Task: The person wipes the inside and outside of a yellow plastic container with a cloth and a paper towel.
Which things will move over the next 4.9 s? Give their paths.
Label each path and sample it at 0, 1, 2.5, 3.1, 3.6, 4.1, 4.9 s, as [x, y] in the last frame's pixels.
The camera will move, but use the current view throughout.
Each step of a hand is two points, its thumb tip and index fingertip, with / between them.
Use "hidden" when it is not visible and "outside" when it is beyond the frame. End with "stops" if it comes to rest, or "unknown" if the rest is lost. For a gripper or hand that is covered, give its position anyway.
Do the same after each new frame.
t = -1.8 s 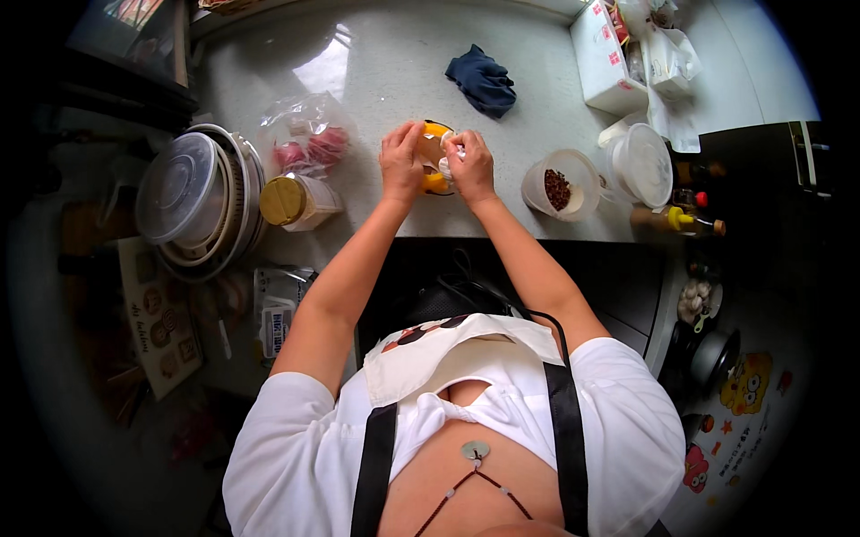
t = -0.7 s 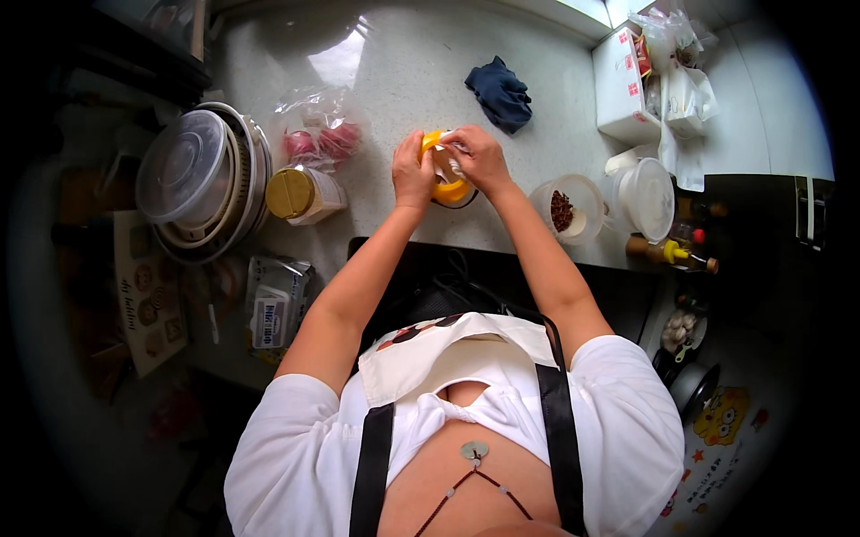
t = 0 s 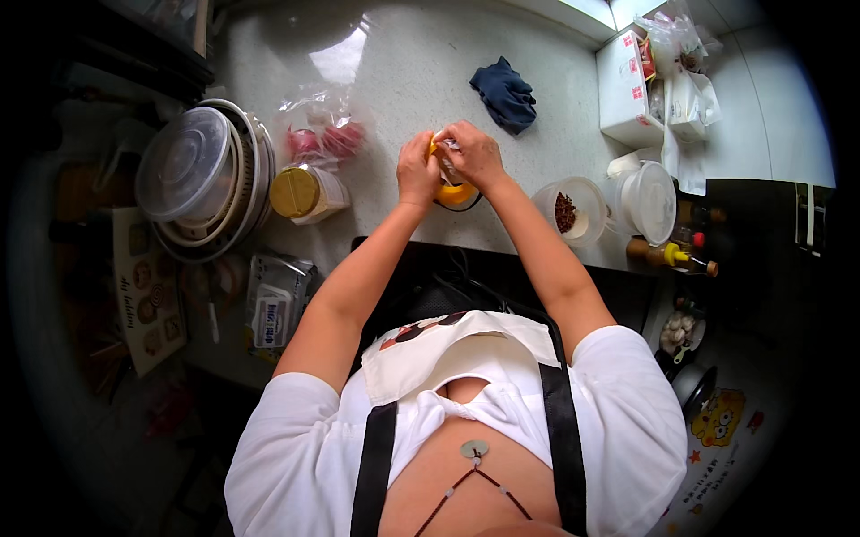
yellow plastic bucket with black handle: [450, 180] [445, 165] [455, 171] [445, 160] [452, 169] [446, 159] [444, 155]
white paper towel: [449, 156] [486, 174] [465, 206] [452, 175] [468, 203] [485, 169] [465, 166]
left hand: [431, 156]/[431, 134] [428, 160]/[412, 139] [439, 164]/[445, 138] [439, 160]/[441, 135] [437, 164]/[440, 137] [435, 173]/[433, 145] [443, 186]/[443, 172]
right hand: [444, 143]/[446, 141] [496, 158]/[491, 152] [474, 203]/[471, 188] [459, 141]/[461, 138] [476, 188]/[479, 178] [497, 157]/[501, 147] [467, 171]/[476, 165]

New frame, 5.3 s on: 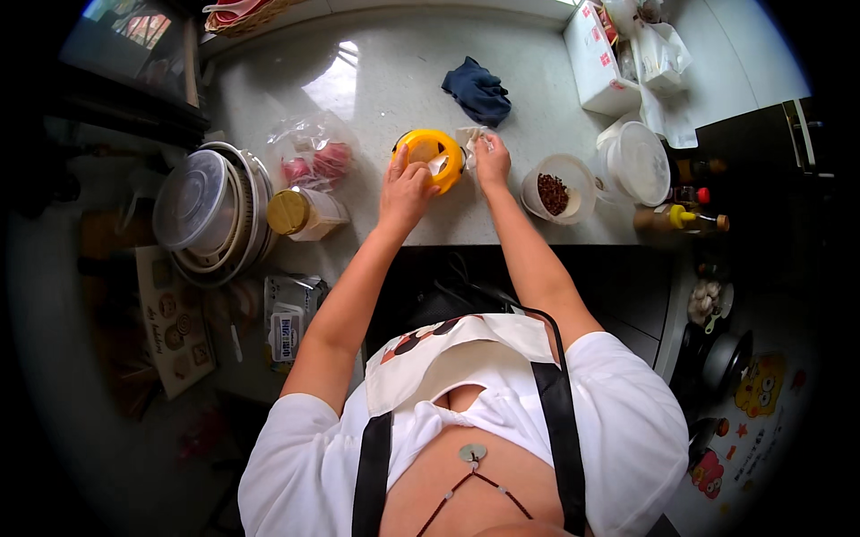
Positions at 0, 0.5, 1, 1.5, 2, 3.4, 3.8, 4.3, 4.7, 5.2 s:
yellow plastic bucket with black handle: [427, 161] [429, 160] [438, 156] [429, 177] [427, 181] [432, 181] [437, 178] stops
white paper towel: [472, 145] [471, 143] [441, 191] [449, 168] [430, 161] [431, 159] [450, 166] [459, 166] [463, 182] [488, 230]
left hand: [434, 189]/[428, 175] [435, 190]/[429, 175] [425, 180]/[425, 163] [425, 193]/[417, 182] [437, 206]/[416, 189] [439, 209]/[417, 192] [441, 211]/[417, 194] [441, 212]/[420, 195] [443, 208]/[419, 193] [441, 201]/[423, 190]
right hand: [477, 140]/[484, 138] [476, 136]/[471, 135] [455, 199]/[452, 190] [455, 152]/[453, 144] [422, 148]/[423, 145] [442, 150]/[436, 143] [430, 146]/[431, 155] [430, 144]/[428, 154] [469, 159]/[463, 162] [489, 215]/[485, 217]

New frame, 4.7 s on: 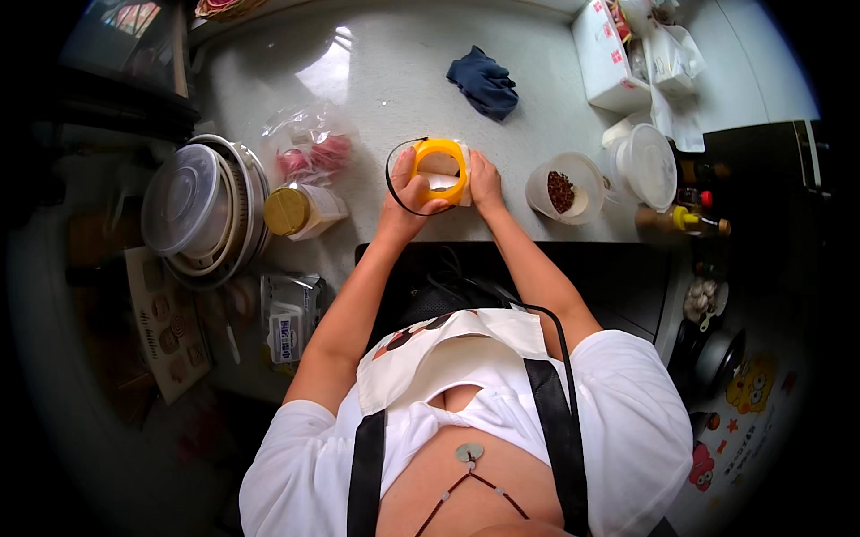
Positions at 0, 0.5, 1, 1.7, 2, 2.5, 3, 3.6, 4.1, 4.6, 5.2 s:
yellow plastic bucket with black handle: [438, 172] [441, 167] [433, 169] [438, 171] [426, 173] [440, 176] [436, 185] [430, 194] [431, 200] [429, 199] [417, 188]
white paper towel: [466, 175] [491, 224] [529, 205] [470, 155] [459, 171] [462, 150] [453, 151] [451, 188] [448, 181] [450, 189] [435, 168]
clear plastic tub of red beans: [564, 188] [564, 188] [572, 155] [566, 105] stops
left hand: [447, 203]/[423, 187] [445, 195]/[426, 184] [436, 198]/[430, 174] [441, 198]/[440, 183] [451, 197]/[441, 191] [466, 214]/[452, 213] [459, 228]/[449, 222] [452, 228]/[442, 222] [452, 235]/[440, 230] [452, 233]/[439, 232] [447, 215]/[434, 215]
right hand: [474, 152]/[466, 154] [493, 210]/[488, 211] [530, 190]/[523, 195] [468, 135]/[462, 131] [460, 160]/[452, 147] [476, 148]/[450, 145] [469, 143]/[443, 136] [451, 168]/[443, 156] [436, 161]/[426, 174] [451, 165]/[439, 173] [451, 185]/[442, 160]

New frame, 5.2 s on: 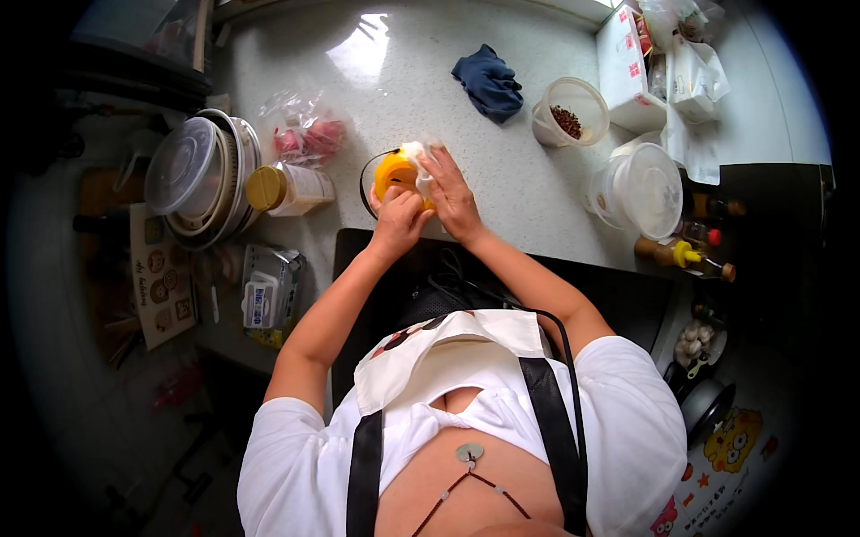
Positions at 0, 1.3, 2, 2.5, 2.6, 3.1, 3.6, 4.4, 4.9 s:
yellow plastic bucket with black handle: [403, 181] [408, 150] [411, 154] [411, 139] [411, 133] [431, 163] [425, 179] [421, 187] [426, 181]
white paper towel: [421, 164] [450, 190] [442, 148] [440, 169] [434, 182] [487, 156] [459, 177] [433, 168] [474, 154]
left hand: [430, 212]/[417, 210] [422, 163]/[416, 170] [430, 176]/[429, 173] [430, 151]/[427, 154] [429, 145]/[427, 148] [439, 198]/[430, 190] [429, 214]/[424, 196] stops
right hand: [434, 182]/[429, 156] [453, 173]/[449, 159] [444, 126]/[433, 124] [445, 154]/[442, 146] [440, 165]/[435, 160] [499, 148]/[486, 141] [461, 171]/[454, 152] [427, 153]/[418, 144] [486, 138]/[472, 135]

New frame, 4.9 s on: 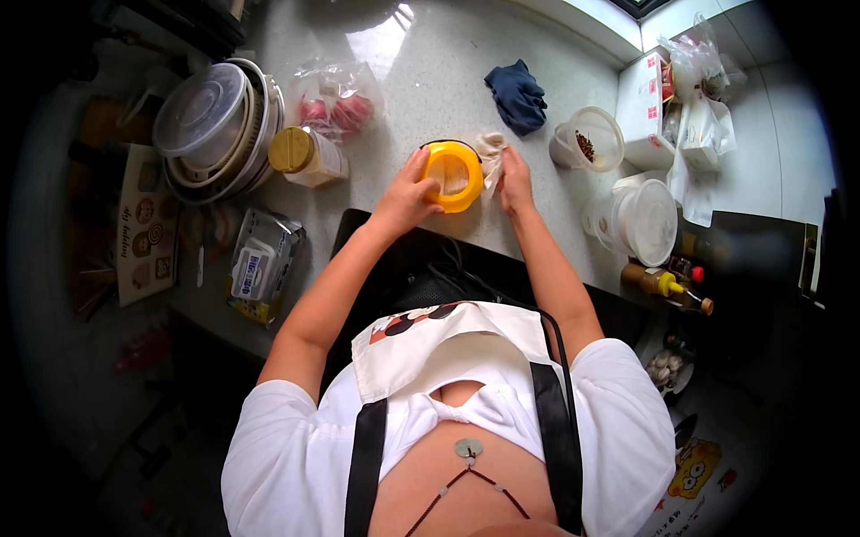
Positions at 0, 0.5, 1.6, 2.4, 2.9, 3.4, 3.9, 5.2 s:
yellow plastic bucket with black handle: [449, 176] [443, 171] [443, 171] [442, 173] [448, 175] [441, 164] [443, 161] [444, 158]
white paper towel: [490, 160] [489, 168] [494, 174] [475, 145] [484, 183] [468, 162] [475, 176] [467, 172]
left hand: [438, 210]/[434, 189] [399, 180]/[390, 165] [397, 144]/[400, 141] [412, 198]/[423, 202] [423, 187]/[431, 175] [452, 190]/[445, 184] [455, 187]/[449, 184] [456, 202]/[448, 182]
right hand: [505, 147]/[492, 142] [498, 149]/[488, 152] [495, 162]/[495, 151] [479, 137]/[477, 129] [487, 168]/[485, 169] [473, 151]/[476, 143] [468, 180]/[478, 170] [459, 174]/[475, 166]

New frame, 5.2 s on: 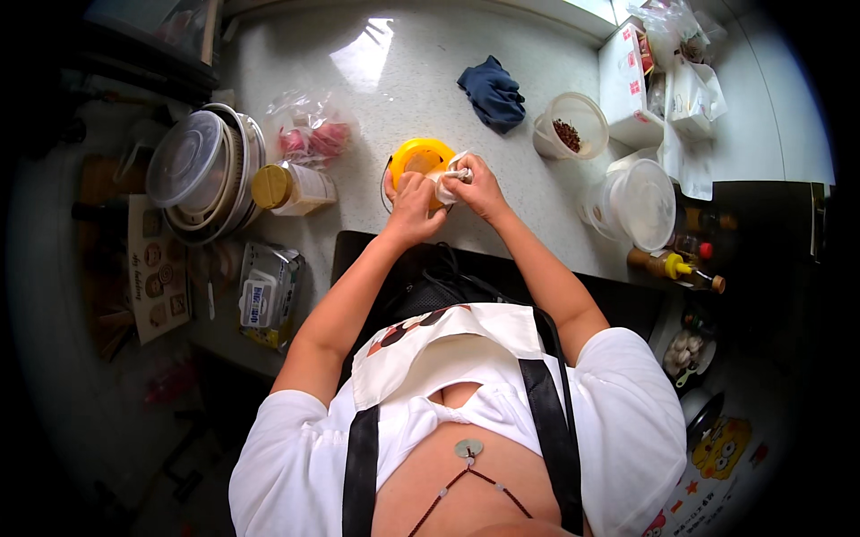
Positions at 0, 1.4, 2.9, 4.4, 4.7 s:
yellow plastic bucket with black handle: [422, 170] [423, 170] [419, 167] [375, 177] [381, 179]
white paper towel: [451, 179] [470, 173] [446, 164] [437, 201] [505, 205]
left hand: [445, 211]/[433, 192] [439, 203]/[433, 189] [442, 199]/[434, 187] [393, 205]/[384, 195] [396, 207]/[389, 192]
right hand: [443, 182]/[459, 171] [470, 170]/[472, 161] [444, 145]/[438, 135] [438, 210]/[428, 199] [507, 201]/[500, 188]

